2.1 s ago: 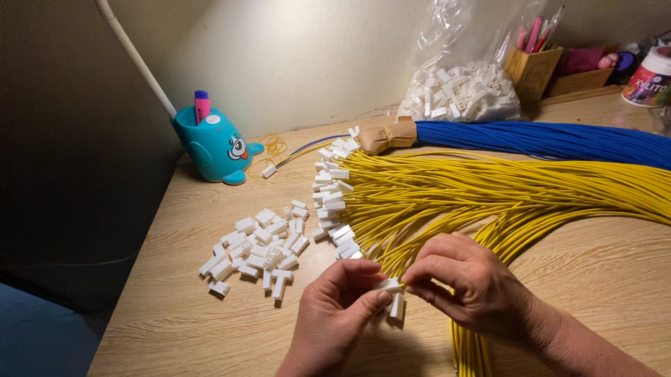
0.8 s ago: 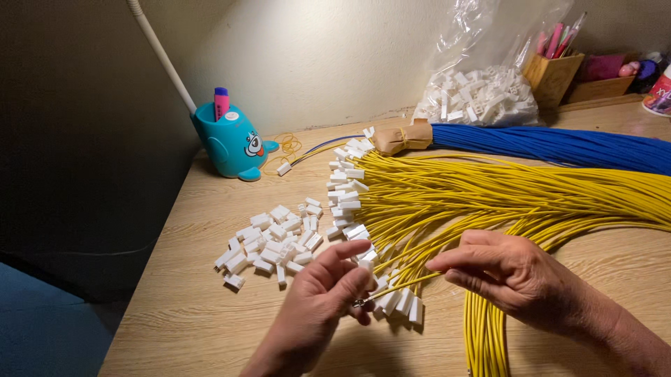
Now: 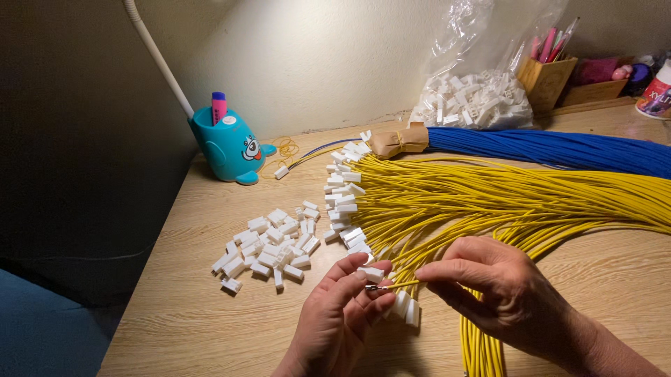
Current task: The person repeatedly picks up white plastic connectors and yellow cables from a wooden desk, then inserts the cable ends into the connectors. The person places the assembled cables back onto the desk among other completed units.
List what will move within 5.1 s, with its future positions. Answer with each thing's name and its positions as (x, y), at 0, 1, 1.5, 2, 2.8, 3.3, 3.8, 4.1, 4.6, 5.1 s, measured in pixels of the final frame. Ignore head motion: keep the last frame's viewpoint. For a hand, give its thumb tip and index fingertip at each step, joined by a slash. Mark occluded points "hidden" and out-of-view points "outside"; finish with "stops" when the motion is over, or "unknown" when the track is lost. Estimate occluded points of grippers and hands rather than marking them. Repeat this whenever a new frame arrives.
white plastic connector: (370, 274) (375, 272) (377, 274) (387, 282) (389, 273) (354, 293) hidden hidden hidden hidden
white plastic connector: hidden hidden hidden hidden hidden (282, 264) (358, 287) (422, 307) (383, 279) (388, 286)
yellow cable: (404, 284) (415, 276) (415, 279) (413, 287) (410, 274) hidden hidden hidden hidden hidden
yellow cable: hidden hidden hidden hidden hidden hidden (472, 359) (437, 332) (425, 279) (431, 283)
left hand: (366, 273)/(365, 259) (366, 272)/(366, 262) (371, 275)/(367, 265) (382, 286)/(376, 273) (383, 284)/(373, 257) (291, 276)/(274, 267) (362, 279)/(367, 258) (422, 313)/(429, 295) (383, 285)/(384, 261) (383, 292)/(394, 273)
right hand: (432, 286)/(417, 275) (435, 281)/(433, 272) (433, 282)/(435, 279) (423, 289)/(429, 287) (418, 283)/(415, 273) (453, 315)/(446, 318) (488, 350)/(485, 351) (447, 310)/(446, 313) (451, 277)/(441, 273) (454, 281)/(444, 275)

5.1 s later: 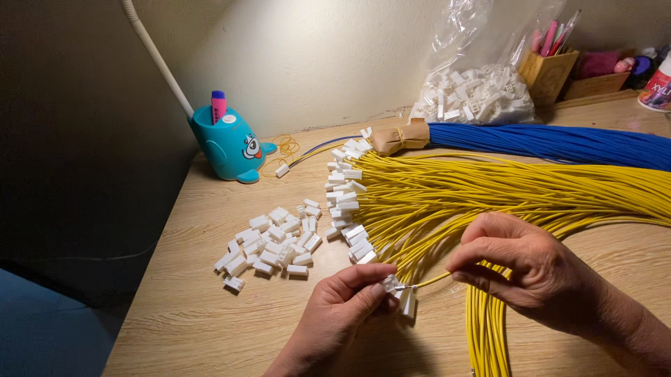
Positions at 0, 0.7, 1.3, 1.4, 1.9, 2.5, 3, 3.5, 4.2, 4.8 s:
white plastic connector: (390, 283) (390, 290) (393, 294) (393, 293) (394, 292) (404, 293) (411, 300) (364, 302) (365, 302) hidden
white plastic connector: hidden hidden hidden hidden hidden hidden hidden hidden (312, 255) (399, 291)
yellow cable: (432, 280) (432, 282) (433, 283) (433, 283) (432, 283) (424, 292) (423, 297) (400, 290) (400, 287) hidden
yellow cable: hidden hidden hidden hidden hidden hidden hidden hidden (477, 357) (435, 339)
left hand: (384, 289)/(395, 270) (383, 289)/(398, 277) (387, 294)/(400, 280) (386, 294)/(395, 277) (387, 291)/(394, 279) (395, 294)/(401, 282) (399, 298)/(406, 290) (305, 262)/(309, 250) (325, 259)/(322, 257) (398, 294)/(401, 274)
right hand: (455, 277)/(445, 272) (454, 277)/(445, 273) (451, 277)/(446, 275) (450, 278)/(448, 274) (450, 276)/(451, 276) (435, 290)/(432, 287) (432, 299)/(430, 295) (426, 291)/(418, 279) (472, 338)/(478, 346) (453, 321)/(448, 322)

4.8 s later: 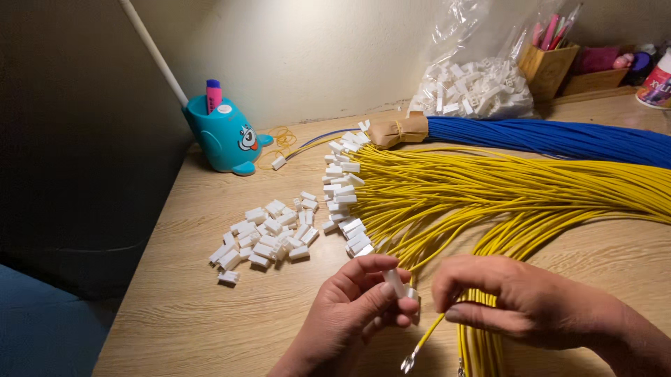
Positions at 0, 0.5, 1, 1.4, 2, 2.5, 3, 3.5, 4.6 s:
white plastic connector: (394, 283) (372, 269) (380, 267) (381, 268) (386, 275) (391, 283) (394, 283) (367, 287) hidden
yellow cable: (430, 331) (423, 285) (425, 267) (426, 268) (414, 277) (411, 284) (410, 287) (410, 289) hidden
left hand: (394, 286)/(396, 266) (373, 266)/(370, 249) (377, 271)/(376, 255) (378, 272)/(378, 257) (394, 288)/(385, 267) (399, 293)/(388, 276) (401, 295)/(390, 277) (306, 253)/(299, 262) (407, 297)/(413, 284)
right hand: (448, 313)/(443, 314) (441, 282)/(432, 280) (444, 273)/(439, 269) (442, 273)/(438, 271) (426, 280)/(423, 275) (420, 287)/(419, 286) (414, 292)/(412, 290) (441, 286)/(434, 283) (437, 291)/(439, 290)

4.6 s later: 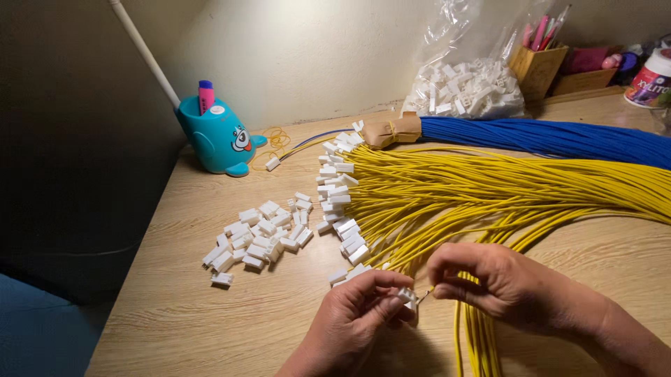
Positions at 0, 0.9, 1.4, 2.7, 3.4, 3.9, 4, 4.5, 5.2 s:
white plastic connector: (407, 296) (394, 278) (395, 281) (399, 289) (370, 283) (370, 283) (370, 283) hidden hidden
white plastic connector: hidden hidden hidden hidden hidden hidden (331, 246) (399, 290) (395, 283)
yellow cable: (431, 290) (424, 272) (423, 269) (411, 287) (408, 258) hidden hidden hidden hidden
yellow cable: hidden hidden hidden hidden (461, 328) (437, 339) (431, 342) (423, 281) (433, 274)
left hand: (404, 297)/(410, 284) (396, 294)/(395, 267) (388, 286)/(395, 267) (402, 297)/(403, 283) (298, 243)/(297, 249) (311, 240)/(311, 234) (324, 243)/(331, 242) (403, 295)/(409, 270) (391, 287)/(397, 277)
right hand: (434, 291)/(436, 290) (434, 275)/(425, 271) (435, 273)/(426, 266) (415, 287)/(416, 289) (466, 334)/(463, 345) (445, 345)/(454, 351) (425, 345)/(442, 335) (438, 279)/(429, 278) (452, 270)/(444, 266)

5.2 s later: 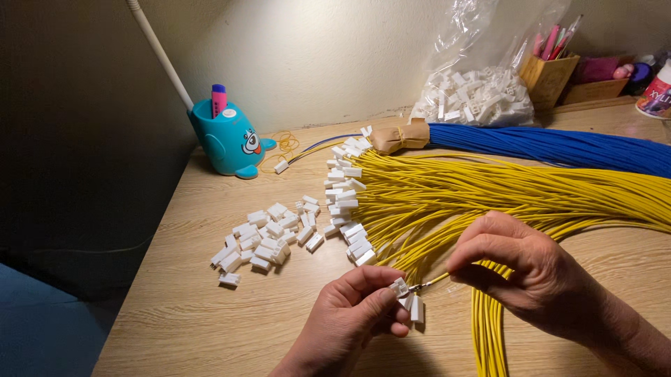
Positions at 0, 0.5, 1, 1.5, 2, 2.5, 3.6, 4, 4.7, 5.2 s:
white plastic connector: (399, 287) (400, 290) (399, 288) (400, 286) (401, 290) (400, 292) (402, 293) (404, 294) (404, 298) (372, 284)
yellow cable: (437, 279) (435, 279) (431, 280) (416, 286) (416, 291) (414, 293) (416, 294) (420, 292) (415, 298) (405, 266)
left hand: (396, 291)/(402, 280) (395, 292)/(406, 281) (391, 290)/(404, 277) (396, 288)/(404, 278) (397, 291)/(403, 283) (394, 292)/(400, 284) (396, 295)/(402, 283) (397, 296)/(403, 285) (399, 300)/(403, 290) (317, 249)/(317, 237)
right hand: (457, 274)/(449, 271) (453, 277)/(444, 272) (445, 277)/(439, 274) (423, 289)/(424, 285) (421, 291)/(427, 292) (419, 293)/(425, 293) (422, 294)/(428, 296) (426, 289)/(437, 296) (419, 301)/(422, 303) (482, 334)/(484, 332)

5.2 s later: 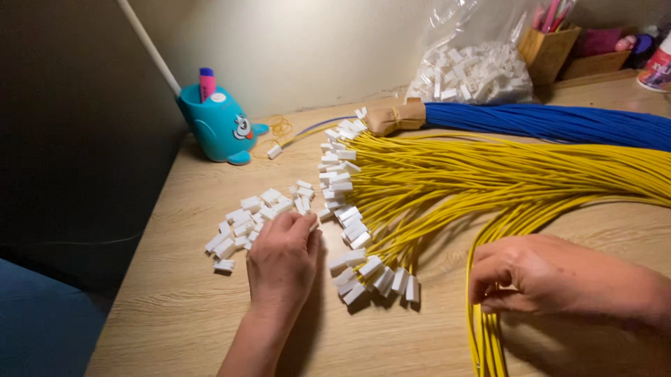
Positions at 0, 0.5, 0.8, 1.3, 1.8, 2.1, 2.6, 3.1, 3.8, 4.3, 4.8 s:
white plastic connector: hidden hidden hidden (377, 258) (401, 262) (401, 266) (409, 269) (419, 269) (397, 273) stops
yellow cable: hidden (477, 354) (482, 365) (424, 254) (440, 263) (440, 266) (433, 270) (431, 273) (457, 282) stops
left hand: (315, 233)/(315, 221) (312, 233)/(312, 233) (308, 229)/(312, 224) (392, 271)/(393, 247) (399, 276)/(403, 255) (399, 278)/(406, 258) (405, 283)/(402, 253) (412, 288)/(409, 274) (306, 217)/(305, 207) (295, 214)/(296, 221) (326, 208)/(322, 214)
right hand: (481, 311)/(482, 310) outside outside (442, 256)/(431, 253) (457, 270)/(446, 258) (453, 269)/(445, 262) (438, 273)/(441, 271) (437, 278)/(438, 275) (425, 291)/(407, 255) (481, 353)/(479, 351) (478, 339)/(485, 344)

